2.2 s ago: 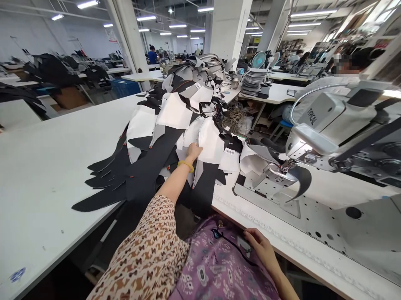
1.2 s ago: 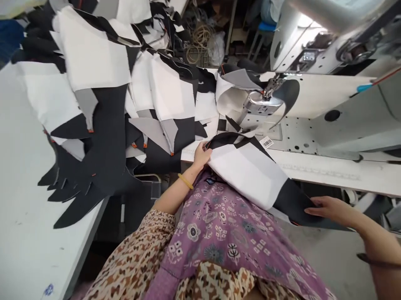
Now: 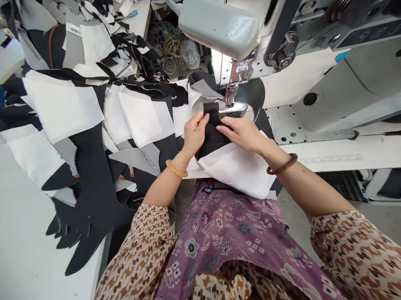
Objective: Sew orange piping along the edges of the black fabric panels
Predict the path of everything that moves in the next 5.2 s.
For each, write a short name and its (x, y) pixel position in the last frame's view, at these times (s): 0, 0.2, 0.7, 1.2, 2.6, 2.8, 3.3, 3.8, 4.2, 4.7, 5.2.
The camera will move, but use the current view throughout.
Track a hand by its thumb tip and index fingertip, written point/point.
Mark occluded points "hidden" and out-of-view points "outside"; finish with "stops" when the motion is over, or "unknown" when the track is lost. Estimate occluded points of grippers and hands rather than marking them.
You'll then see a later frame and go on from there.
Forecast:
black, white and grey fabric panel with orange piping: (233, 158) (233, 145) (237, 140) (250, 132) (252, 129) (253, 132) (266, 136) (282, 118) (276, 116) (270, 110) (268, 109)
left hand: (210, 114)/(212, 112) (216, 98)/(212, 87) (217, 115)/(221, 112) (226, 123)/(231, 111) (224, 119)/(235, 106) (224, 120)/(234, 106) (222, 120)/(230, 106) (223, 125)/(230, 123) (228, 127)/(227, 130) (235, 121)/(233, 121) (232, 118)/(233, 120)
right hand: (218, 128)/(228, 132) (222, 112)/(230, 118) (238, 112)/(245, 122) (244, 90)/(249, 102) (243, 85)/(242, 87) (245, 94)/(245, 99) (231, 137)/(227, 136) (250, 133)/(244, 138) (250, 137)/(241, 139) (267, 128)/(248, 131) (266, 126)/(251, 129)

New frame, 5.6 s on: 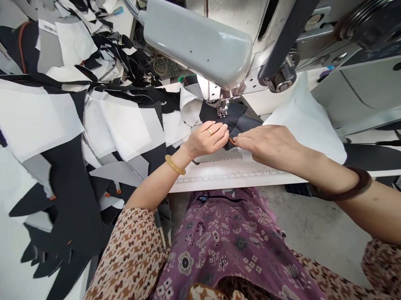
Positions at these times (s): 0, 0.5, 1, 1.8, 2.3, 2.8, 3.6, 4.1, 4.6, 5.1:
black, white and grey fabric panel with orange piping: (276, 122) (276, 114) (264, 142) (276, 111) (265, 139) (263, 140) (270, 151) (282, 129) (275, 127) (269, 149)
left hand: (224, 135)/(228, 135) (221, 129)/(225, 127) (225, 124)/(218, 128) (218, 127)/(224, 125) (222, 130)/(218, 136) (224, 128)/(221, 130) (228, 129)/(225, 129) (223, 134)/(230, 131) (218, 130)/(226, 126) (223, 125)/(222, 123)
right hand: (259, 143)/(250, 149) (254, 134)/(244, 139) (251, 119)/(241, 121) (239, 127)/(237, 134) (250, 159)/(249, 157) (246, 153)/(251, 146) (251, 139)/(245, 143) (248, 142)/(244, 150) (250, 139)/(244, 146) (250, 126)/(244, 126)

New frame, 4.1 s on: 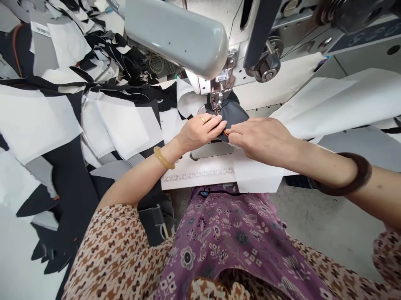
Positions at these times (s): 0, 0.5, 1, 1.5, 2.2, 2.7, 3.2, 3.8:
black, white and grey fabric panel with orange piping: (276, 121) (268, 119) (264, 141) (275, 125) (263, 126) (267, 159) (280, 148) (276, 139)
left hand: (218, 128)/(225, 125) (213, 124)/(221, 120) (218, 119)/(217, 118) (217, 126)/(223, 123) (218, 125)/(221, 126) (226, 119)/(219, 123) (220, 119)/(219, 123) (218, 124)/(222, 123)
right hand: (242, 135)/(239, 143) (244, 132)/(239, 139) (244, 118)/(238, 119) (237, 132)/(236, 139) (244, 145)/(240, 141) (249, 145)/(254, 133) (238, 136)/(232, 140) (240, 141)/(237, 150)

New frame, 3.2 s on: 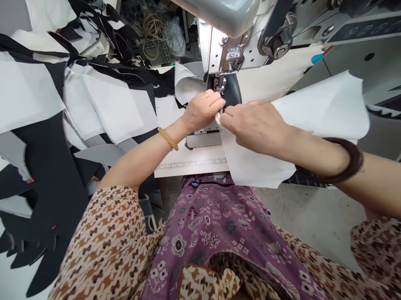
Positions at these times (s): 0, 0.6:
black, white and grey fabric panel with orange piping: (276, 133) (272, 126)
left hand: (222, 103)/(219, 109) (218, 110)/(221, 110)
right hand: (240, 119)/(232, 125) (240, 125)/(236, 135)

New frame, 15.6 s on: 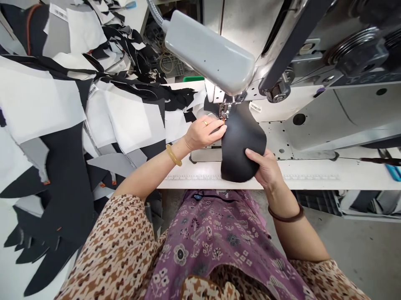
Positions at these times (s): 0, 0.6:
black, white and grey fabric panel with orange piping: (239, 140) (242, 131)
left hand: (220, 131)/(224, 129) (201, 97)/(205, 111)
right hand: (253, 146)/(246, 141) (249, 128)/(253, 124)

